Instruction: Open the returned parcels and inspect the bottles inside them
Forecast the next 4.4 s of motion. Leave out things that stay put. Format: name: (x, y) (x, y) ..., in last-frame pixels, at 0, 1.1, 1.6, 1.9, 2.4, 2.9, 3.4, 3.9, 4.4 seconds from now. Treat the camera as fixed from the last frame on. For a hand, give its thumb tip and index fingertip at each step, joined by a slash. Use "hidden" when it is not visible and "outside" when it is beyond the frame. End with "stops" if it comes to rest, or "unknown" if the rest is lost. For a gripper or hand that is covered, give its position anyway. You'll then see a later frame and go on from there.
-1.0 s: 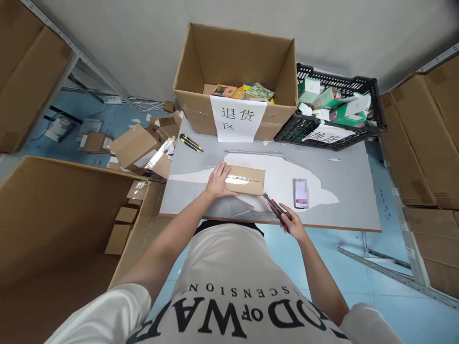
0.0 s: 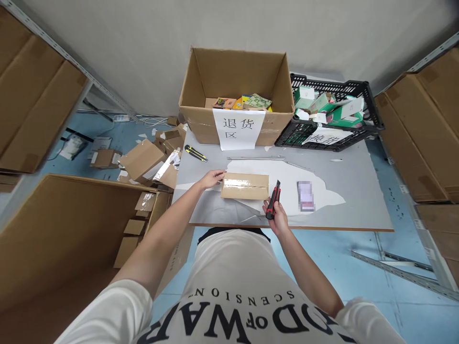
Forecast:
red and black utility knife: (273, 200) (263, 161) (266, 165) (280, 197) (269, 209) (277, 182) (268, 169) (278, 186) (276, 194)
left hand: (227, 176)/(227, 173) (235, 203)/(232, 200) (238, 204)/(234, 201) (235, 180)/(232, 176) (245, 162)/(247, 160) (226, 170)/(227, 166) (222, 192)/(220, 187) (234, 193)/(230, 164) (235, 197)/(236, 167)
right hand: (276, 201)/(273, 200) (262, 159)/(263, 161) (266, 164)/(267, 166) (280, 200)/(280, 198) (271, 209)/(269, 207) (278, 183)/(279, 184) (268, 169)/(269, 169) (279, 189)/(278, 186) (277, 194)/(273, 191)

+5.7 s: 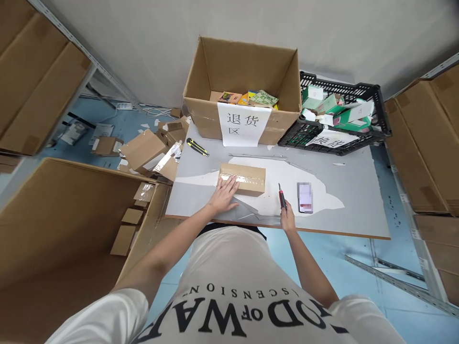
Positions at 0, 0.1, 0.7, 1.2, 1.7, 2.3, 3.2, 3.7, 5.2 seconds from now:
red and black utility knife: (282, 199) (280, 198) (277, 195) (271, 206) stops
left hand: (238, 205)/(240, 184) (238, 205)/(240, 184) (237, 209)/(239, 186) (237, 211)/(239, 187) (237, 213)/(239, 188) (235, 215)/(239, 189) (237, 215)/(239, 188) (236, 212)/(239, 187) (228, 183)/(231, 173)
right hand: (282, 208)/(283, 199) (280, 208)/(283, 199) (274, 207)/(280, 198) (253, 184)/(255, 169) (246, 182)/(246, 167) (247, 176)/(247, 173) (225, 166)/(226, 165) (232, 153)/(239, 153) (253, 196)/(244, 190)

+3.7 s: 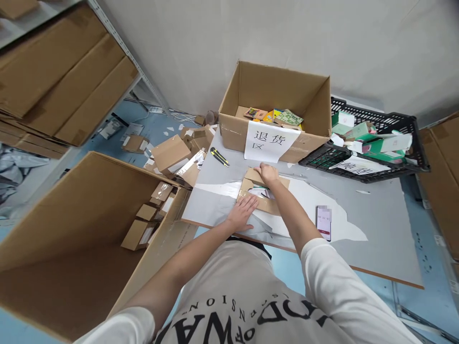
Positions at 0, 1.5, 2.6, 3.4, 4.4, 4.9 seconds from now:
left hand: (253, 228)/(259, 202) (249, 197)/(252, 187) (245, 209)/(243, 180) (249, 197)/(252, 183) (252, 190)/(255, 189) (252, 191)/(256, 187)
right hand: (254, 168)/(260, 168) (272, 214)/(263, 206) (272, 217)/(289, 195) (276, 207)/(275, 192) (269, 200)/(269, 198) (273, 203)/(274, 194)

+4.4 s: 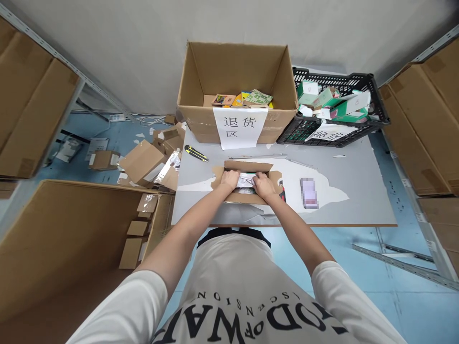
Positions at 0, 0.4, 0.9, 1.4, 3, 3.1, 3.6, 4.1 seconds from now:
crumpled white packing paper: (246, 180) (247, 180) (213, 159) hidden (125, 171) stops
left hand: (235, 179)/(238, 177) (235, 180)/(239, 176) (206, 169)/(205, 162) unknown
right hand: (254, 185)/(254, 183) (257, 187)/(257, 178) (258, 196)/(257, 188) (257, 198)/(255, 191) (256, 197)/(254, 191) (259, 192)/(255, 187) (260, 180)/(255, 176) (259, 182)/(255, 178)

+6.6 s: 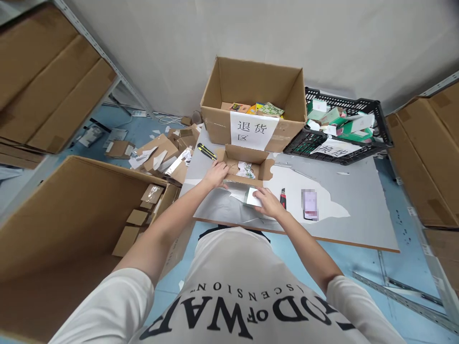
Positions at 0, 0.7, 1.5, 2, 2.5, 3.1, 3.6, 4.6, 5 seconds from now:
left hand: (227, 188)/(231, 169) (249, 214)/(245, 186) (254, 208)/(254, 187) (253, 208)/(253, 187) (254, 215)/(255, 189) (256, 201)/(251, 185) (256, 199)/(248, 182) (244, 197)/(251, 196) (248, 202)/(255, 186)
right hand: (256, 208)/(253, 198) (255, 207)/(253, 198) (254, 207)/(248, 195) (254, 201)/(247, 190) (263, 183)/(262, 177) (261, 202)/(264, 198) (254, 203)/(258, 199) (259, 202)/(260, 200) (269, 203)/(265, 194)

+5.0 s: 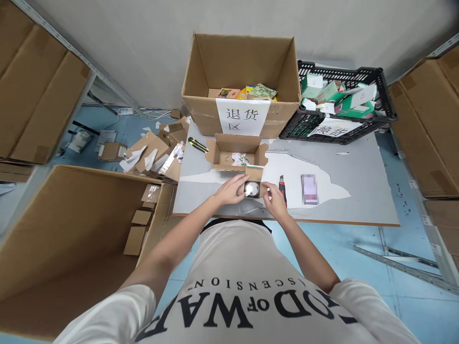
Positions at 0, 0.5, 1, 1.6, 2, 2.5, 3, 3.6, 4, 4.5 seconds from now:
green and white product box: (252, 188) (251, 187) (247, 190) (248, 189) (248, 186) (248, 171) stops
cream-white bottle: (252, 189) (252, 189) (250, 191) (250, 190) (253, 186) (269, 160) (262, 170) stops
left hand: (244, 194)/(251, 177) (247, 202)/(248, 177) (248, 201)/(249, 177) (247, 200)/(248, 179) (248, 202)/(245, 176) (242, 178)/(254, 157) (259, 187)/(258, 170) (248, 176)/(268, 180) (265, 196)/(256, 176) (252, 191)/(257, 177)
right hand: (266, 193)/(262, 184) (265, 194)/(261, 185) (252, 188)/(246, 182) (257, 194)/(247, 183) (270, 188)/(254, 172) (283, 120)/(277, 115) (280, 137)/(269, 137) (285, 146)/(275, 136) (279, 146)/(277, 139) (297, 148)/(283, 137)

